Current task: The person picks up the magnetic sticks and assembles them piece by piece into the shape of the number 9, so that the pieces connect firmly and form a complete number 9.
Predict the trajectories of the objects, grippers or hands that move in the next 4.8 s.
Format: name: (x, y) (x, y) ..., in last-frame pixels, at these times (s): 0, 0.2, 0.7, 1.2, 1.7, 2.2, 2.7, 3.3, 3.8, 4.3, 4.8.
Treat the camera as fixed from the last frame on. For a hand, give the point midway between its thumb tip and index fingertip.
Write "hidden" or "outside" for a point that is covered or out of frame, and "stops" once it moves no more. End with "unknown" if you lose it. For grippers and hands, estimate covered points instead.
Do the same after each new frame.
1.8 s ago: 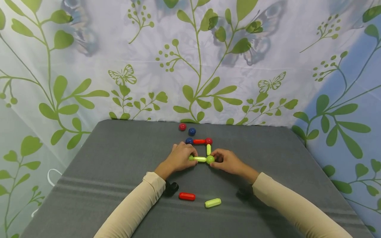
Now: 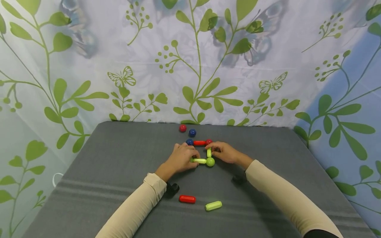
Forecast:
light green magnetic stick: (214, 206) (214, 206) (214, 206) (214, 206) (214, 206) (214, 206) (215, 206) (220, 180) (221, 168) (221, 168) (215, 170)
right hand: (211, 152) (211, 152) (213, 151) (212, 152) (217, 154) (221, 201) (222, 208) (226, 184) (227, 172) (226, 172) (221, 174)

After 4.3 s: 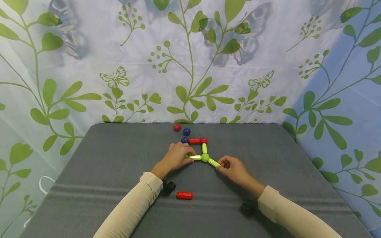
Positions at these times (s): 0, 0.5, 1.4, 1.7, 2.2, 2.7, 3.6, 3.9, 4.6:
light green magnetic stick: (215, 164) (210, 166) (206, 166) stops
blue magnetic ball: (186, 132) (186, 132) (186, 132) (186, 132) (186, 132) (186, 132) (185, 131) (185, 131) (196, 128)
right hand: (220, 167) (215, 169) (209, 167) (209, 167) (212, 150) (194, 125) (189, 131) (189, 132) (199, 130)

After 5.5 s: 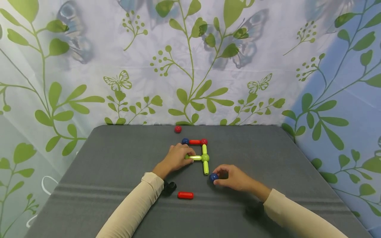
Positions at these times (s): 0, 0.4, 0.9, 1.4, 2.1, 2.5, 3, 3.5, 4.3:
red magnetic stick: (186, 195) (186, 195) (186, 195) (186, 195) (186, 195) (185, 195) (191, 182) (196, 177) (195, 176)
left hand: (197, 160) (196, 160) (197, 160) (196, 160) (191, 183) (189, 199) (194, 184) (199, 179) (187, 159)
right hand: (216, 180) (213, 184) (211, 181) (211, 181) (209, 178) stops

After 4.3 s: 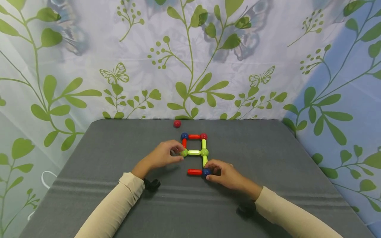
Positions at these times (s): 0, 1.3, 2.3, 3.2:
red magnetic ball: (177, 124) (176, 123) (172, 167) (182, 171)
left hand: (186, 155) (180, 124) (177, 168) (187, 174)

